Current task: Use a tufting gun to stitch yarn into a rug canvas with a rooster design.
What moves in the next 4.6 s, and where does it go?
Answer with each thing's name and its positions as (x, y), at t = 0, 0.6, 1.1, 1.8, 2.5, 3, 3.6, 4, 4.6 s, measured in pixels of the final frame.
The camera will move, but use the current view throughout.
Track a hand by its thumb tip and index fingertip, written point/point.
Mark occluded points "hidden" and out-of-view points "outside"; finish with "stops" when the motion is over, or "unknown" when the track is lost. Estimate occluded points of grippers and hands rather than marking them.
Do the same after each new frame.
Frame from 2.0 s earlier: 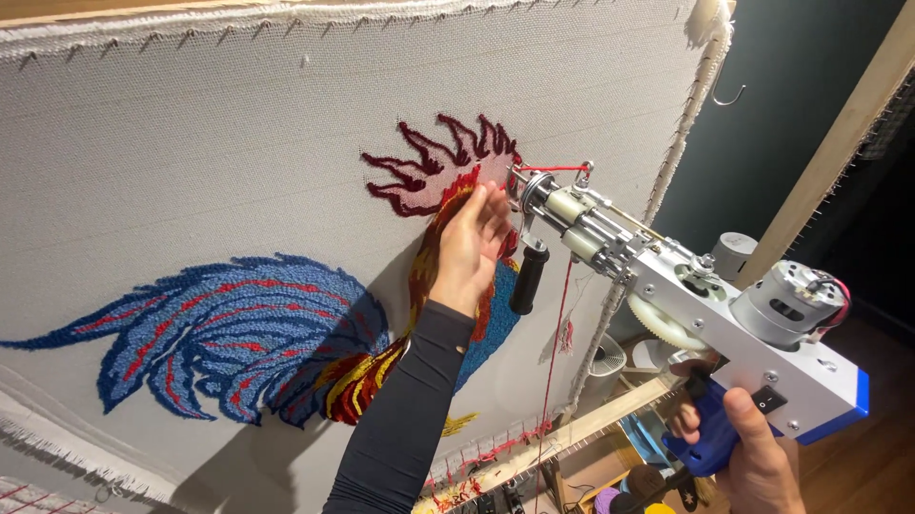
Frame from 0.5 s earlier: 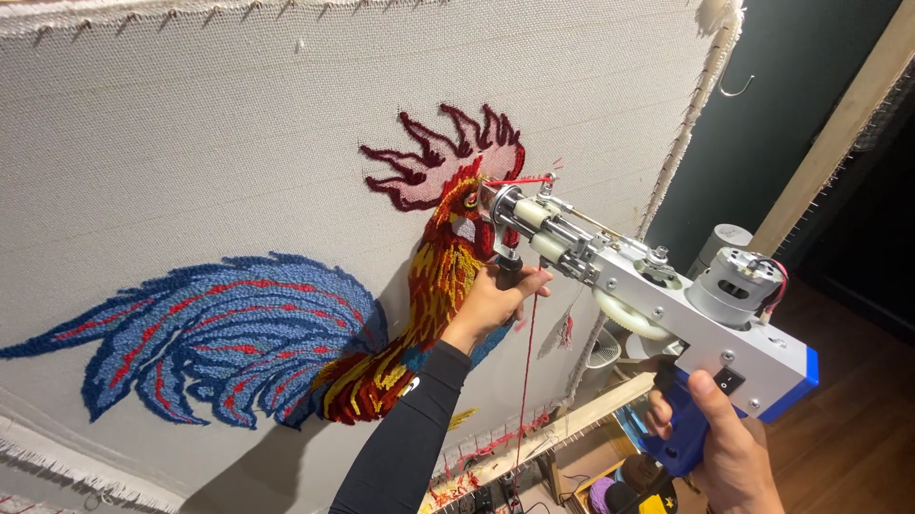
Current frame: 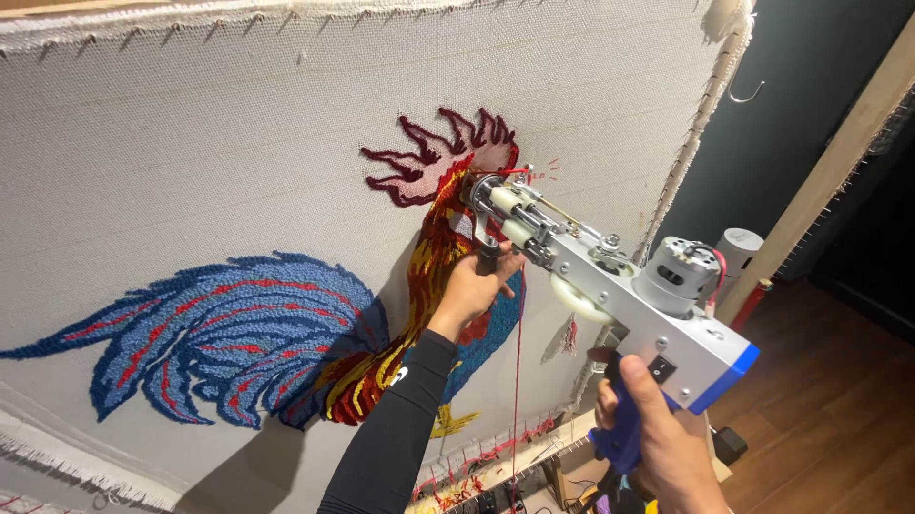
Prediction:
silver and blue tufting gun: (623, 297) (615, 293) (625, 289) (667, 303) (715, 327) (724, 326) (707, 323) (686, 317) (682, 313)
left hand: (519, 259)/(513, 248) (516, 251)/(516, 248) (513, 245)/(510, 238) (534, 258)/(536, 237) (576, 276)/(578, 280) (485, 208)/(509, 205) (524, 270)/(536, 242) (557, 277)/(556, 278) (558, 289)/(553, 292)
right hand: (633, 359)/(622, 371) (616, 353)/(592, 365) (633, 345)/(594, 361) (684, 371)/(652, 376) (744, 410)/(687, 392) (757, 410)/(698, 379) (740, 403)/(690, 375) (717, 393)/(678, 373) (717, 389)/(674, 376)

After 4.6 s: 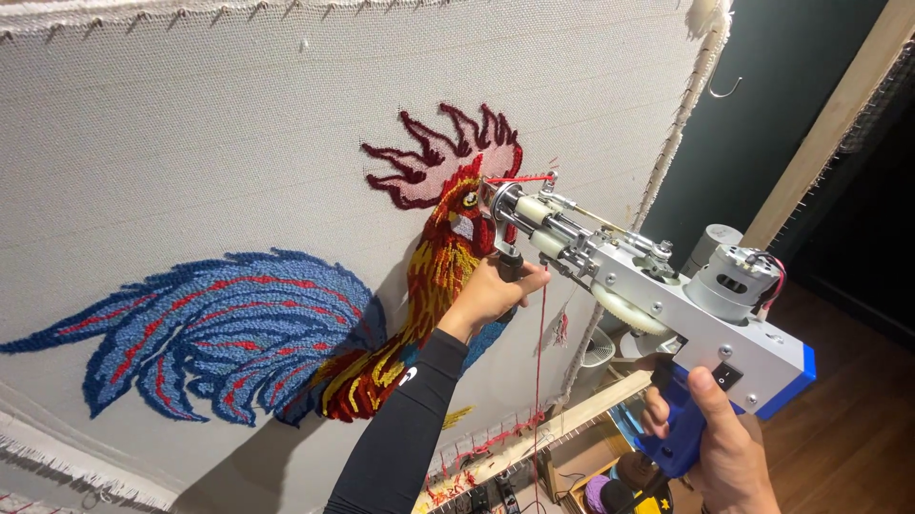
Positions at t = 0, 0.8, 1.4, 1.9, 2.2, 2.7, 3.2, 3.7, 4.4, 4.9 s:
silver and blue tufting gun: (669, 300) (605, 298) (613, 294) (621, 288) (637, 294) (705, 322) (678, 319) (668, 308) (630, 287) (625, 290)
left hand: (547, 278)/(542, 282) (513, 254)/(508, 249) (512, 247)/(509, 242) (519, 240)/(520, 242) (529, 245)/(531, 240) (565, 273)/(567, 278) (557, 282)/(553, 286) (550, 275)/(546, 280) (523, 251)/(526, 252) (527, 245)/(531, 249)
right hand: (703, 371)/(661, 362) (601, 361)/(586, 365) (617, 353)/(579, 363) (632, 351)/(588, 363) (647, 359)/(631, 374) (728, 407)/(685, 366) (706, 395)/(671, 371) (694, 381)/(661, 368) (639, 346)/(628, 346) (630, 351)/(627, 350)

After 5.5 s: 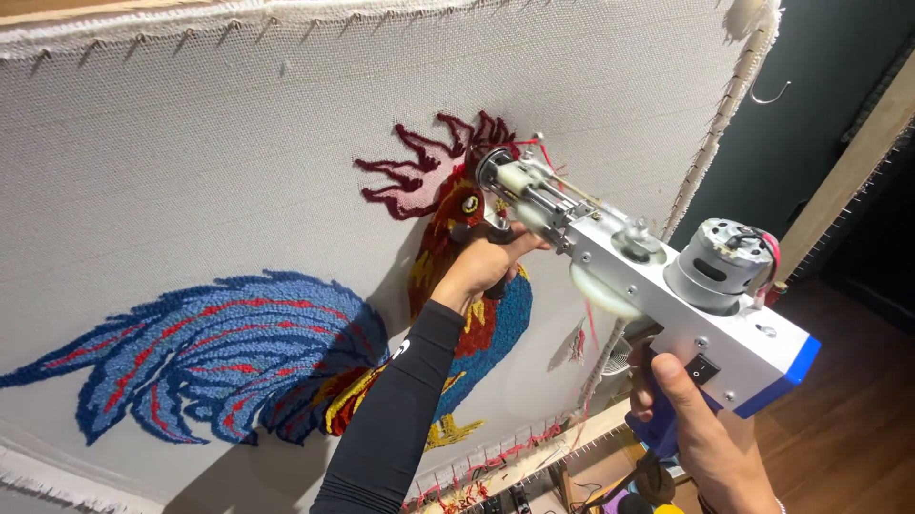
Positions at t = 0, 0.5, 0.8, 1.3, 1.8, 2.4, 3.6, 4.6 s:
silver and blue tufting gun: (652, 288) (721, 315) (755, 330) (707, 322) (692, 311) (646, 295) (737, 329) (734, 327)
left hand: (536, 238)/(543, 242) (567, 264)/(577, 267) (588, 274)/(596, 275) (565, 285)/(569, 283) (558, 276)/(561, 274) (533, 247)/(541, 256) (587, 273)/(585, 274) (498, 208)/(493, 207)
right hand: (657, 358)/(643, 357) (754, 394)/(711, 365) (796, 421)/(737, 374) (743, 400)/(704, 377) (720, 382)/(691, 372) (655, 360)/(637, 365) (774, 412)/(697, 387) (774, 414)/(712, 392)

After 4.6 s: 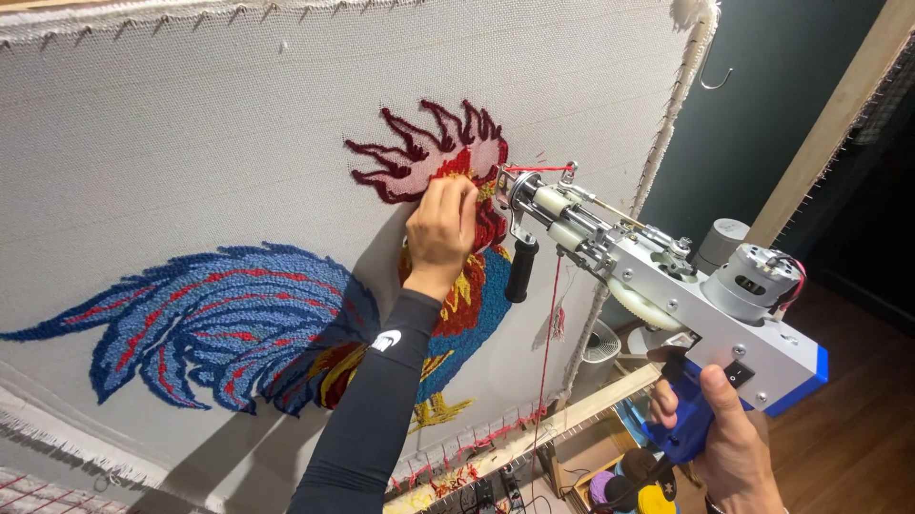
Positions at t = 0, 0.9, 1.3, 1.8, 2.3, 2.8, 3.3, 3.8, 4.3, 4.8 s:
silver and blue tufting gun: (685, 297) (678, 304) (667, 299) (660, 295) (634, 294) (598, 288) (598, 286) (667, 301) (697, 302) (694, 302)
left hand: (471, 191)/(467, 190) (478, 218)/(475, 216) (541, 273)/(538, 255) (540, 273)/(533, 264) (530, 266)/(522, 260) (504, 253)/(499, 250) (505, 243)/(508, 236) (540, 266)/(537, 258) (549, 260)/(555, 259) (465, 191)/(482, 185)
right hand: (716, 371)/(668, 357) (712, 377)/(669, 359) (699, 371)/(659, 355) (691, 364)/(651, 354) (650, 357)/(627, 355) (599, 350)/(568, 359) (596, 347)/(596, 351) (694, 377)/(658, 359) (733, 384)/(668, 358) (729, 379)/(674, 354)

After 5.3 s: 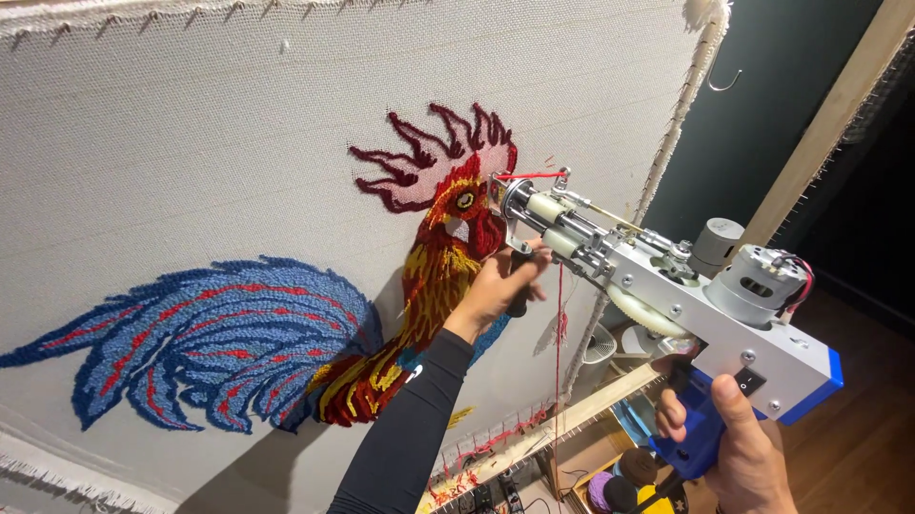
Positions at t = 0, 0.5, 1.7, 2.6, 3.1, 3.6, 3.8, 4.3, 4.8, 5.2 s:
silver and blue tufting gun: (691, 301) (679, 297) (647, 285) (691, 303) (680, 295) (639, 293) (628, 292) (634, 284) (663, 279) (716, 313)
left hand: (533, 262)/(544, 244) (549, 269)/(548, 256) (529, 269)/(532, 271) (552, 279)/(554, 280) (548, 274)/(547, 275) (525, 257)/(526, 254) (520, 254)/(517, 247) (519, 241)/(520, 236) (536, 240)/(539, 237) (570, 265)/(573, 272)
right hand: (727, 377)/(673, 361) (716, 369)/(669, 356) (667, 351)/(620, 354) (732, 377)/(681, 366) (714, 365)/(674, 364) (659, 356)/(639, 357) (641, 357)/(624, 354) (646, 351)/(613, 362) (688, 348)/(637, 352) (755, 394)/(697, 363)

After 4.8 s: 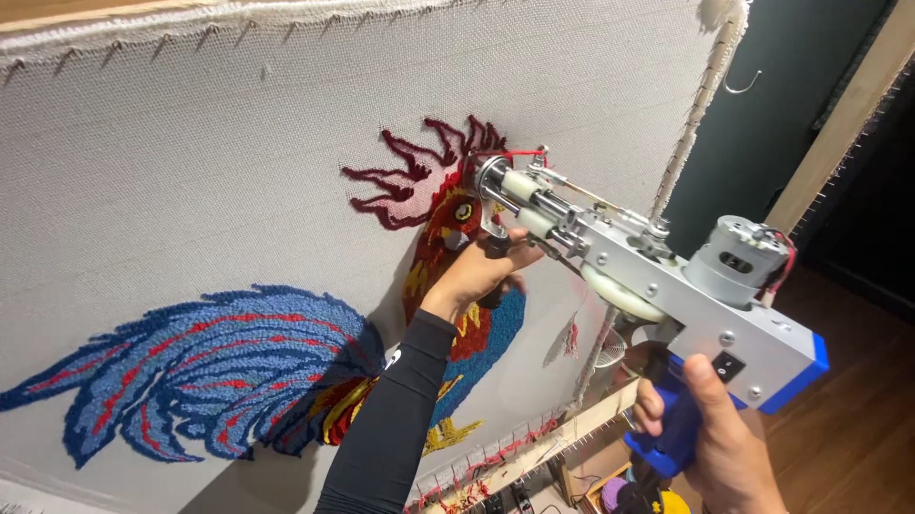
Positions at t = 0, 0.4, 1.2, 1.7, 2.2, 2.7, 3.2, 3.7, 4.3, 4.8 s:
silver and blue tufting gun: (668, 286) (725, 319) (696, 317) (656, 306) (633, 302) (646, 284) (688, 300) (718, 330) (743, 337) (729, 333)
left hand: (536, 249)/(539, 245) (572, 274)/(575, 280) (560, 286)/(554, 277) (538, 273)/(538, 271) (520, 257)/(520, 265) (525, 242)/(532, 251) (549, 258)/(550, 257) (574, 286)/(573, 281) (542, 261)/(526, 234) (486, 187)/(479, 181)
right hand: (697, 357)/(644, 362) (770, 404)/(708, 372) (738, 393)/(686, 381) (682, 380)/(656, 385) (645, 371)/(613, 378) (662, 351)/(618, 368) (724, 382)/(680, 365) (765, 418)/(705, 387) (793, 425)/(721, 382) (774, 422)/(718, 388)

